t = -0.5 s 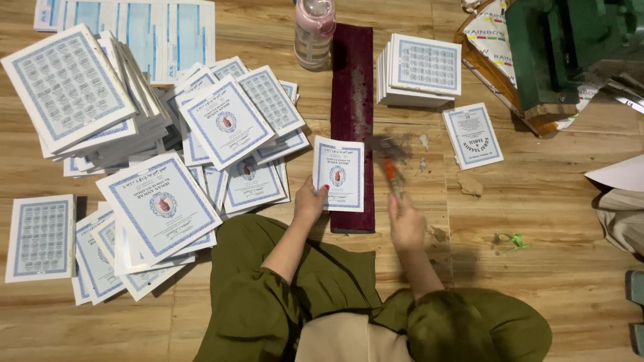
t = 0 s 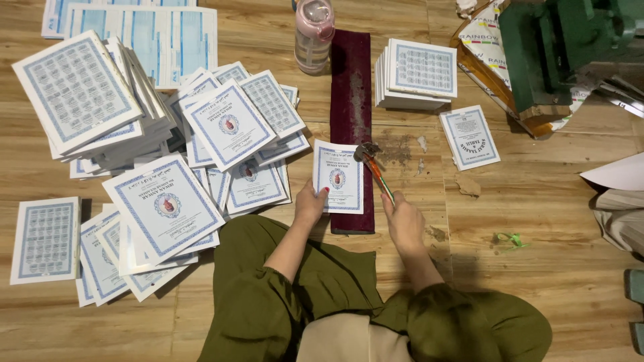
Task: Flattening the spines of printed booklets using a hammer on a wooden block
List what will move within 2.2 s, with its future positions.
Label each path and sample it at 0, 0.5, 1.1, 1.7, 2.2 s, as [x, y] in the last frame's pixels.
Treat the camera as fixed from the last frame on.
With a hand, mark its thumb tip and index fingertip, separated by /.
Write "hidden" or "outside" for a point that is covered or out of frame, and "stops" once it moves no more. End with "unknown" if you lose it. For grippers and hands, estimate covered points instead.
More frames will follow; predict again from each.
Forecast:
hammer with orange and green handle: [375, 171] [365, 202] [371, 199] [373, 194] [388, 177]
left hand: [328, 189]/[318, 180] [324, 186]/[317, 189] [334, 188]/[330, 191] stops
right hand: [382, 196]/[389, 206] [369, 231]/[379, 234] [375, 230]/[381, 232] [377, 220]/[386, 226] [385, 207]/[390, 213]

